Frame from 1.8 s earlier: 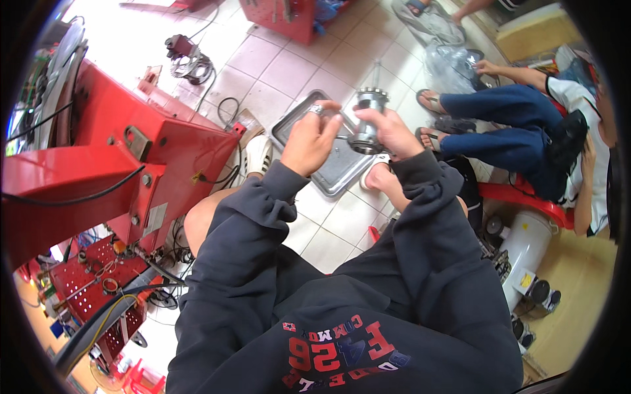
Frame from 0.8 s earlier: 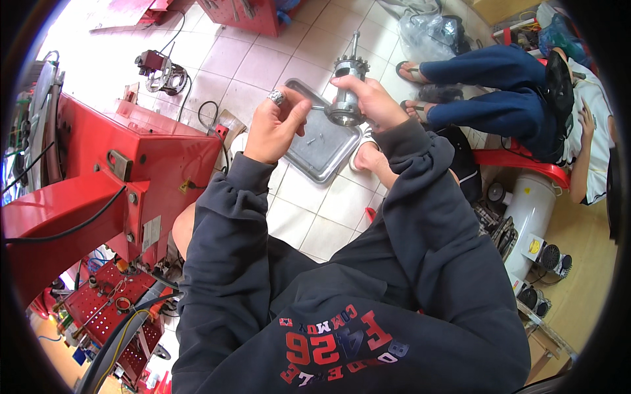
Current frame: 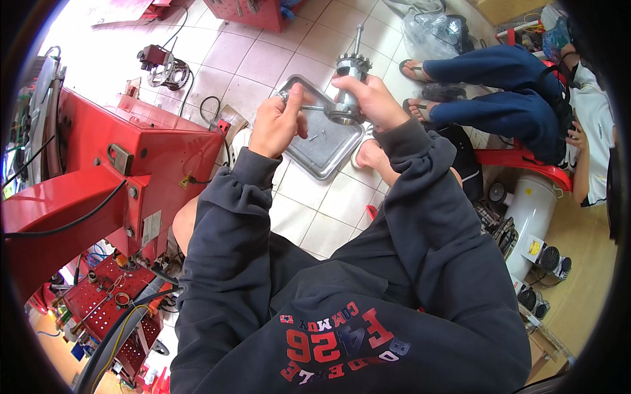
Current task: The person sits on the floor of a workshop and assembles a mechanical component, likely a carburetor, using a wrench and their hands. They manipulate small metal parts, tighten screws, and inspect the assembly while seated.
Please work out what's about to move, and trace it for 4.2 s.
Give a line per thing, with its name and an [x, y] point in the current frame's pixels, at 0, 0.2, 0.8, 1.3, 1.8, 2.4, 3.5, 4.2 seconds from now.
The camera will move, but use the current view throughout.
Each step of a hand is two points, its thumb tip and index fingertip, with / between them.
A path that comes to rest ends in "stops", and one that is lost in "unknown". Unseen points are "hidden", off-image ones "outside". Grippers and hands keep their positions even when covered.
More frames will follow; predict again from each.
thin metal hex wrench: [313, 107] [314, 103] [317, 104] [321, 105] [312, 109] [313, 107] [301, 112] [309, 107]
left hand: [305, 89]/[308, 109] [305, 93]/[311, 96] [310, 94]/[309, 111] [311, 99]/[314, 105] [304, 97]/[304, 105] [303, 95]/[306, 108] [293, 99]/[286, 121] [298, 94]/[299, 110]
right hand: [336, 78]/[340, 86] [338, 76]/[336, 81] [339, 77]/[337, 83] [338, 77]/[343, 86] [336, 82]/[336, 85] [336, 81]/[338, 86] [327, 89]/[336, 84] [333, 83]/[341, 90]

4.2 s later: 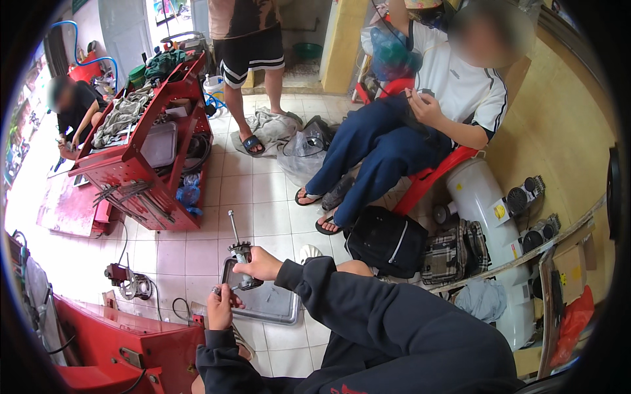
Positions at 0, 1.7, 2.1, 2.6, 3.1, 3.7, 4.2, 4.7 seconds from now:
metal puller assembly with threaded rod: [244, 264] [238, 277] [222, 288] [210, 290] stops
thin metal hex wrench: [235, 288] hidden hidden hidden [232, 299] [234, 304] [233, 305] [234, 300]
left hand: [223, 284]/[231, 292] [214, 283]/[232, 277] [212, 280]/[227, 281] [191, 285]/[213, 287] [193, 286]/[215, 296] stops
right hand: [236, 269]/[244, 269] [230, 280]/[230, 278] [223, 271]/[228, 283] [225, 295]/[240, 302] [226, 296]/[231, 297] [227, 300]/[238, 304] stops

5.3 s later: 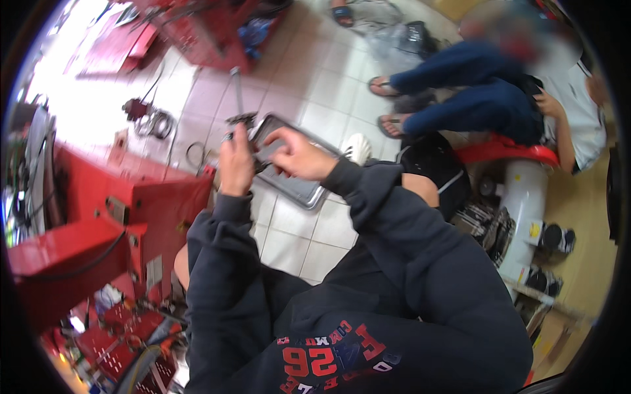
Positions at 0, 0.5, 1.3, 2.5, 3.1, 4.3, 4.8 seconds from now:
metal puller assembly with threaded rod: [247, 143] [245, 140] [243, 140] [242, 144] [238, 143] [214, 156] [232, 160]
left hand: [238, 124]/[254, 148] [235, 125]/[252, 146] [232, 124]/[247, 141] [231, 126]/[248, 149] [223, 126]/[244, 148] [217, 129]/[233, 140] [233, 129]/[249, 142]
right hand: [272, 158]/[267, 149] [267, 155]/[260, 145] [269, 157]/[259, 149] [265, 163]/[258, 144] [263, 159]/[265, 161] [271, 153]/[272, 161] [320, 180]/[325, 181]

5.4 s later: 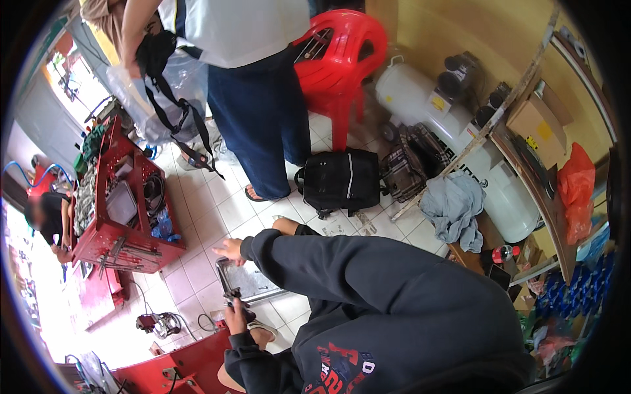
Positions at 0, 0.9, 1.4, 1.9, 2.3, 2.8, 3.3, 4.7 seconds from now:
metal puller assembly with threaded rod: [237, 302] [263, 315] [262, 318] [266, 316] [240, 311] [220, 296] [225, 301] [220, 295]
left hand: [234, 298]/[243, 304] [270, 321]/[257, 317] [271, 324]/[259, 321] [273, 322]/[261, 321] [248, 316]/[234, 312] [228, 304]/[215, 294] [231, 306]/[222, 301] [223, 302]/[211, 292]
right hand: [213, 250]/[226, 246] [321, 116]/[325, 105] [341, 74]/[346, 63] [330, 75]/[332, 62] [222, 263]/[229, 258] [222, 285]/[230, 283] [236, 293]/[236, 288] [226, 284]/[226, 282]

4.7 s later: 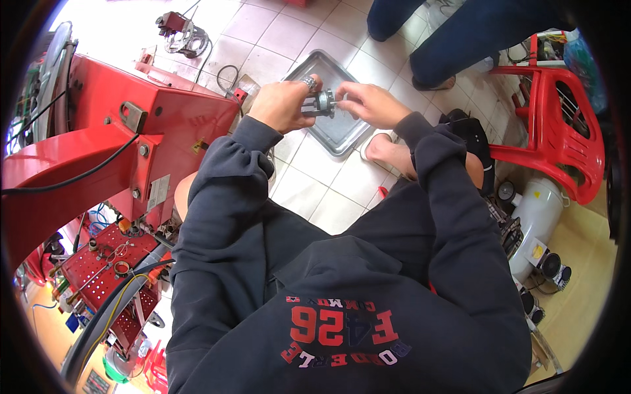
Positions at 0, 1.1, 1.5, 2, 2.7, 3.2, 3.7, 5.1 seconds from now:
metal puller assembly with threaded rod: [319, 103] [330, 108] [330, 110] [332, 111] [331, 112] [332, 112] [332, 112] [327, 98]
left hand: [310, 114]/[315, 88] [324, 110]/[322, 95] [324, 115]/[330, 91] [322, 111]/[331, 75] [328, 113]/[332, 68] [327, 114]/[332, 68] [325, 111]/[331, 67] [304, 68]/[310, 59]
right hand: [342, 106]/[341, 101] [351, 101]/[359, 111] [351, 103]/[360, 113] [352, 103]/[360, 112] [352, 104]/[361, 113] [354, 104]/[361, 111] [353, 105]/[362, 113] [357, 93]/[364, 105]

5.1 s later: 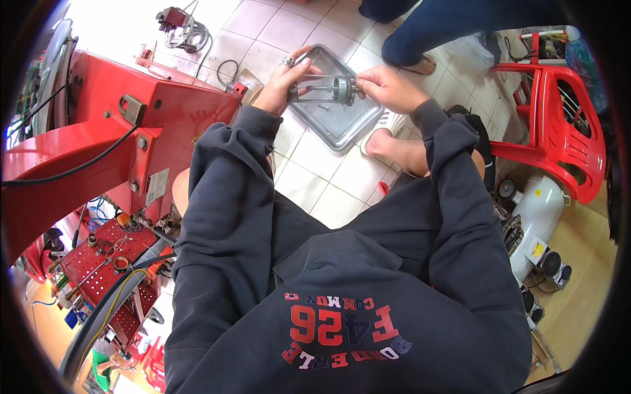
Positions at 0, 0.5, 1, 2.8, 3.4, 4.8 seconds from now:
left hand: [303, 60]/[309, 52] [299, 58]/[312, 55] [308, 71]/[314, 57] [325, 103]/[319, 93] stops
right hand: [356, 85]/[364, 97] [353, 84]/[358, 96] [358, 89]/[358, 97] [353, 94]/[354, 96] [355, 98]/[355, 98] [362, 103]/[353, 98]

